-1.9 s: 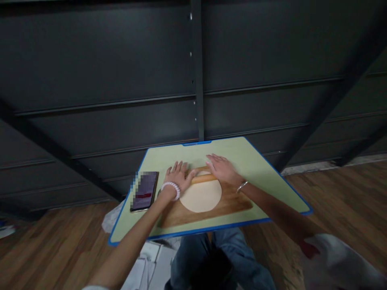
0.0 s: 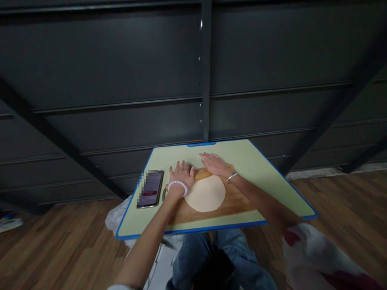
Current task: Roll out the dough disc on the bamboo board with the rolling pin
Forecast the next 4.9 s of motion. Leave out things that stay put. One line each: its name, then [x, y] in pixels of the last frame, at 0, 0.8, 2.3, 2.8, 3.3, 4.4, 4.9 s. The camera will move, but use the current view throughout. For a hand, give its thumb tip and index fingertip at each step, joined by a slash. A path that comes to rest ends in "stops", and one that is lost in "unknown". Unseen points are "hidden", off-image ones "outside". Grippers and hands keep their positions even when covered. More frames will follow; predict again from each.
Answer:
wooden rolling pin: [201, 176] [202, 176] [216, 183] [221, 177] [214, 184] [201, 197] [198, 201]
left hand: [193, 168]/[189, 165] [195, 171]/[190, 167] [216, 174]/[213, 163] [226, 163]/[225, 156] [210, 176]/[214, 168] [194, 191]/[197, 187] [192, 193]/[195, 194]
right hand: [202, 161]/[199, 156] [206, 162]/[205, 161] [232, 191]/[236, 181] [237, 181]/[234, 176] [225, 198]/[227, 185] [228, 226]/[215, 208] [226, 232]/[211, 211]

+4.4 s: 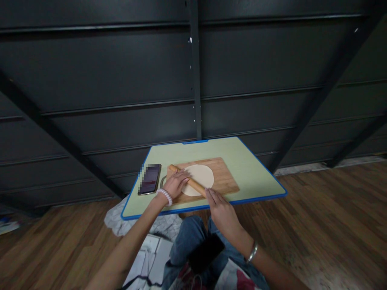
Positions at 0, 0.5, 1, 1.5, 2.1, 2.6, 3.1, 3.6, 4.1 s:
wooden rolling pin: [193, 184] [191, 186] [187, 191] [197, 191] [188, 183] [185, 174] [187, 175] [191, 186] [192, 178]
left hand: [187, 179]/[191, 177] [186, 180]/[188, 182] [179, 190]/[182, 186] [177, 201]/[181, 189] [185, 189]/[175, 180] [174, 175]/[171, 168] [178, 179]/[172, 171] [190, 199]/[185, 185] [190, 178]/[185, 169]
right hand: [216, 204]/[205, 191] [214, 209]/[202, 193] [208, 211]/[198, 197] [219, 190]/[209, 186] [186, 178]/[182, 171] [172, 166]/[169, 165] [177, 170]/[174, 166] [192, 189]/[188, 180] [193, 177]/[190, 168]

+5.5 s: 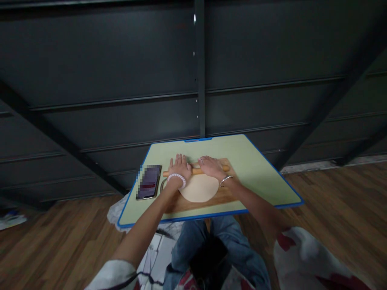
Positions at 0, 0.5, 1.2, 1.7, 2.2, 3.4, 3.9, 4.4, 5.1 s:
wooden rolling pin: [196, 172] [198, 182] [199, 192] [199, 180] [200, 171] [202, 174] [198, 181] [203, 178] [211, 169]
left hand: [188, 164]/[184, 156] [189, 183]/[185, 173] [187, 203]/[189, 189] [195, 183]/[197, 172] [198, 164]/[197, 159] [198, 170]/[196, 162] [195, 180]/[196, 171] [203, 172]/[204, 165] [218, 156]/[217, 155]
right hand: [199, 160]/[201, 163] [204, 181]/[205, 171] [218, 199]/[210, 186] [204, 185]/[207, 169] [203, 165]/[208, 157] [212, 177]/[215, 168] [207, 204]/[212, 189] [213, 192]/[221, 178] [223, 174]/[224, 167]

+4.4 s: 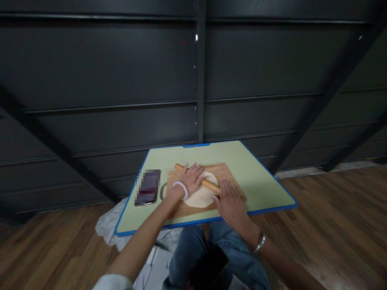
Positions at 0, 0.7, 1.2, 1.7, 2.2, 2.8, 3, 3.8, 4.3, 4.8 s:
wooden rolling pin: [203, 182] [210, 174] [209, 177] [202, 182] [198, 184] [198, 176] [197, 172] [197, 179] [203, 191] [197, 184]
left hand: [203, 176]/[204, 170] [217, 161]/[215, 160] [210, 165]/[212, 161] [202, 178]/[202, 171] [197, 185]/[198, 176] [195, 175]/[193, 170] [194, 168]/[191, 167] [199, 181]/[185, 171] [202, 209]/[199, 193] [184, 203]/[184, 205]
right hand: [213, 195]/[220, 182] [223, 178]/[223, 171] [220, 183]/[224, 173] [209, 203]/[212, 187] [208, 201]/[213, 185] [209, 167]/[207, 162] [203, 160]/[204, 157] [210, 171]/[208, 168] [207, 184]/[202, 177] [182, 193]/[173, 186]

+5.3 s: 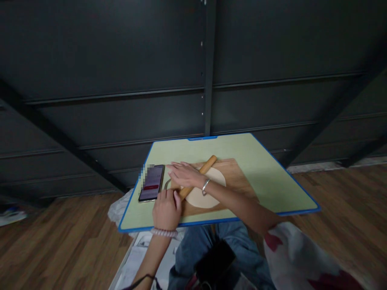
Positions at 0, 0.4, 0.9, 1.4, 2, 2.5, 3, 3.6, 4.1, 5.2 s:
wooden rolling pin: [194, 179] [196, 181] [208, 185] [198, 184] [193, 183] [209, 190] [201, 186] [196, 172] [197, 175] [203, 184]
left hand: [175, 192]/[175, 196] [179, 201]/[178, 192] [200, 230]/[198, 207] [186, 221]/[182, 202] [180, 208]/[176, 198] [195, 210]/[191, 200] [196, 179]/[191, 176] [194, 158]/[189, 163] [197, 165]/[195, 161] [205, 179]/[197, 171]
right hand: [169, 173]/[167, 168] [173, 176]/[172, 172] [192, 197]/[184, 189] [175, 191]/[169, 183] [166, 183]/[169, 177] [196, 201]/[192, 188] [199, 176]/[197, 171] [193, 157]/[195, 159] unknown

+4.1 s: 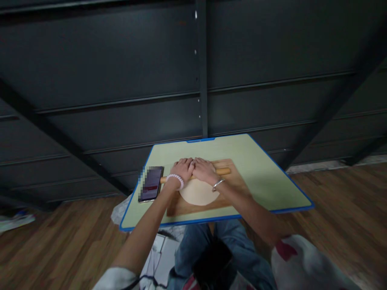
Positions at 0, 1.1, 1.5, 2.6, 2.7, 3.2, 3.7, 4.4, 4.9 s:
wooden rolling pin: [195, 176] [199, 184] [199, 175] [199, 169] [198, 169] [198, 182] [197, 183] [198, 166] [201, 160]
left hand: [194, 166]/[193, 162] [201, 179]/[195, 172] [200, 168]/[195, 169] [196, 162]/[193, 161] [198, 164]/[194, 163] [200, 188]/[196, 175] [185, 193]/[184, 178] [177, 171]/[179, 167] [181, 164]/[185, 161]

